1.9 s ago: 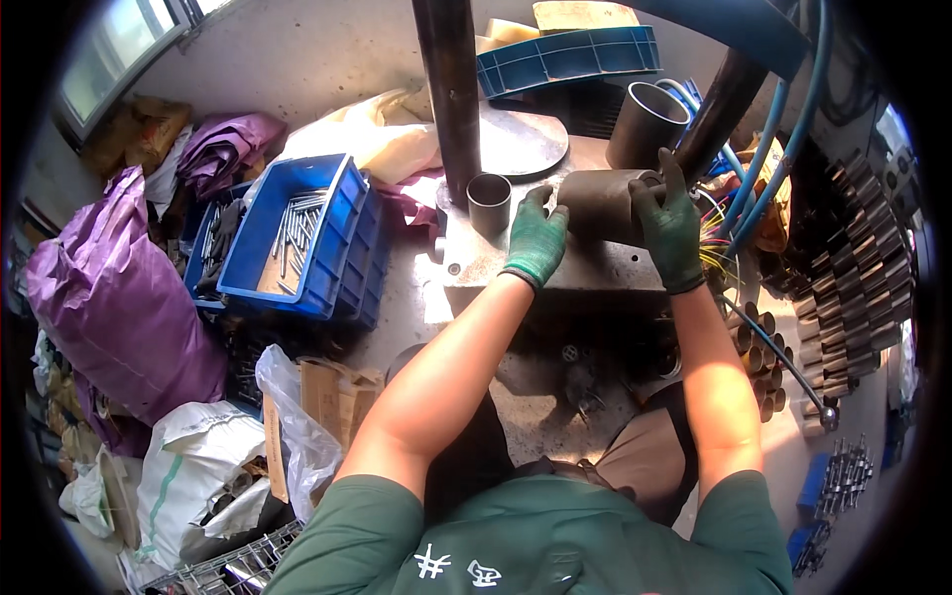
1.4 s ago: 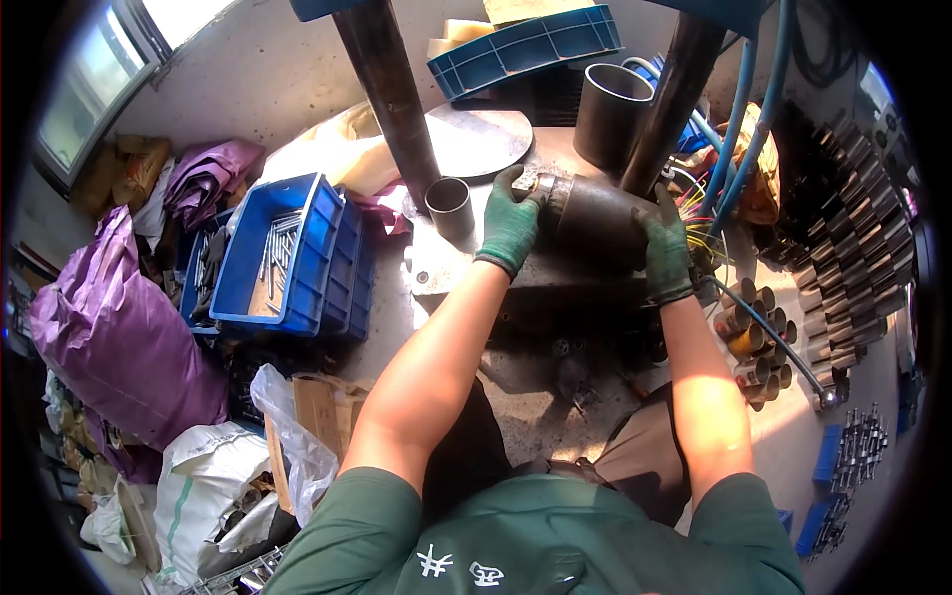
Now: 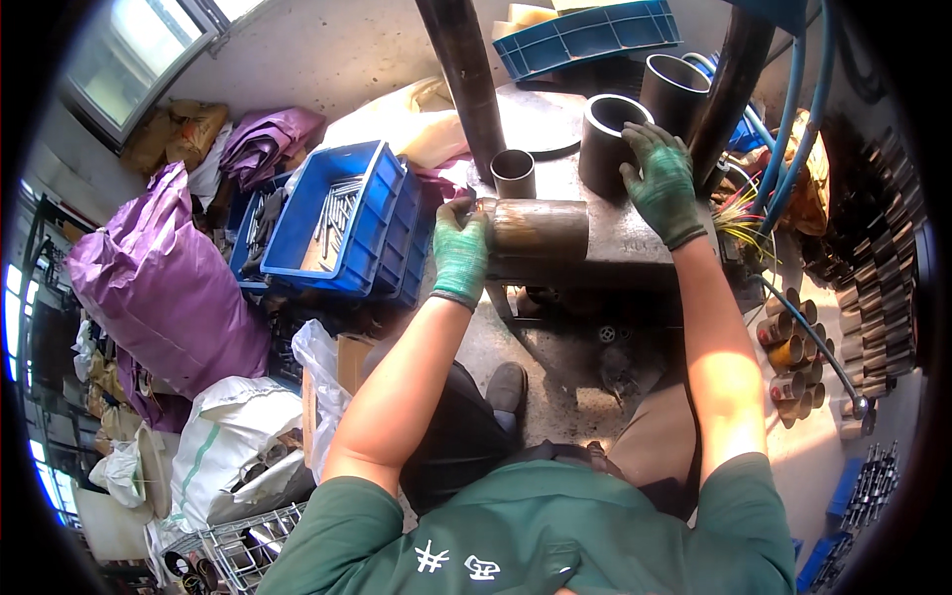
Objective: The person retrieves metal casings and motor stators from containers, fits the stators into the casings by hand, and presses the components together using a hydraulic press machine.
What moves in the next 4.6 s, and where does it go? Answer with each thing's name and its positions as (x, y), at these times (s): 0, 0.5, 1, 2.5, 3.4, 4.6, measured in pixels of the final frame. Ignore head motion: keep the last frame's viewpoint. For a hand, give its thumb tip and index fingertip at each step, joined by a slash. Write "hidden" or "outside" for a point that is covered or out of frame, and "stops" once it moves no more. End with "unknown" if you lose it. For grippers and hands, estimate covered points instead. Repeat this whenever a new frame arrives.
narrower thick-walled steel tube: (535, 231) (538, 227) (673, 203) stops
ring-shaped motor stator: (466, 214) (470, 219) (560, 235) (686, 285) (697, 290) (749, 484)
left hand: (482, 212)/(470, 199) (446, 217)/(441, 198) (519, 218)/(535, 187) (644, 296)/(664, 248) (640, 293)/(654, 273) (627, 290)/(637, 272)
right hand: (630, 169)/(627, 140) (572, 228)/(558, 224) (679, 222)/(683, 207) (707, 289)/(689, 306) (729, 287)/(694, 305) (748, 486)/(756, 493)

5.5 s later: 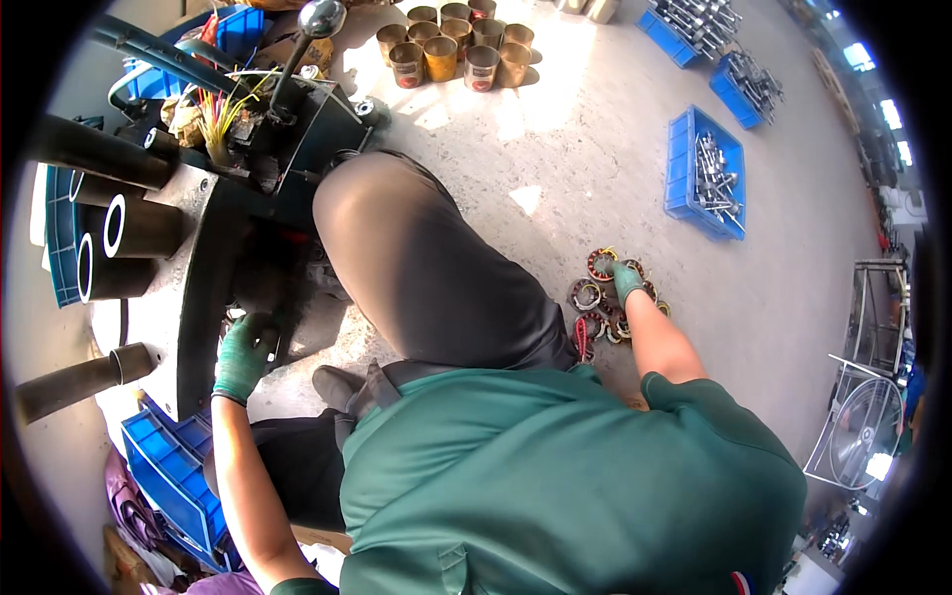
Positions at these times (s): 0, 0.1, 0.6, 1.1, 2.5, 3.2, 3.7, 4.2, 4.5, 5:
shiny motor casing with wires: hidden hidden hidden hidden hidden (130, 499) (171, 294) (176, 290) (191, 171) (96, 189)
left hand: (271, 334)/(273, 321) (269, 337)/(271, 323) (273, 321)/(271, 308) (170, 449)/(158, 450) outside (138, 549)/(121, 530) (152, 321)/(155, 289) (148, 316)/(152, 292) (126, 323)/(131, 299) (208, 253)/(203, 245)
right hand: (610, 268)/(608, 276) (614, 267)/(621, 267) (627, 270)/(627, 263) (376, 211)/(372, 211) (306, 226)/(292, 231) (256, 346)/(184, 320) (212, 319)/(124, 259) (201, 285)/(146, 206) (189, 151)/(193, 132) (78, 169)/(91, 150)

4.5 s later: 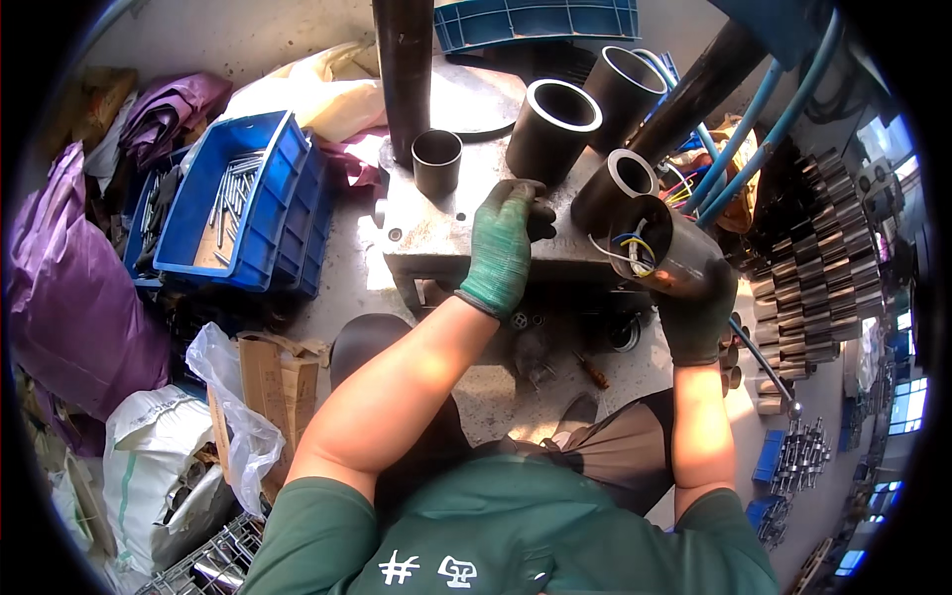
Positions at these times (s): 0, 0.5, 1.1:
shiny motor casing with wires: (665, 250) (662, 141) (590, 76)
left hand: (526, 186)/(547, 190) (611, 291)/(604, 272) (597, 325)/(596, 311)
right hand: (698, 266)/(689, 241) (711, 148)/(693, 130) (581, 42)/(607, 25)

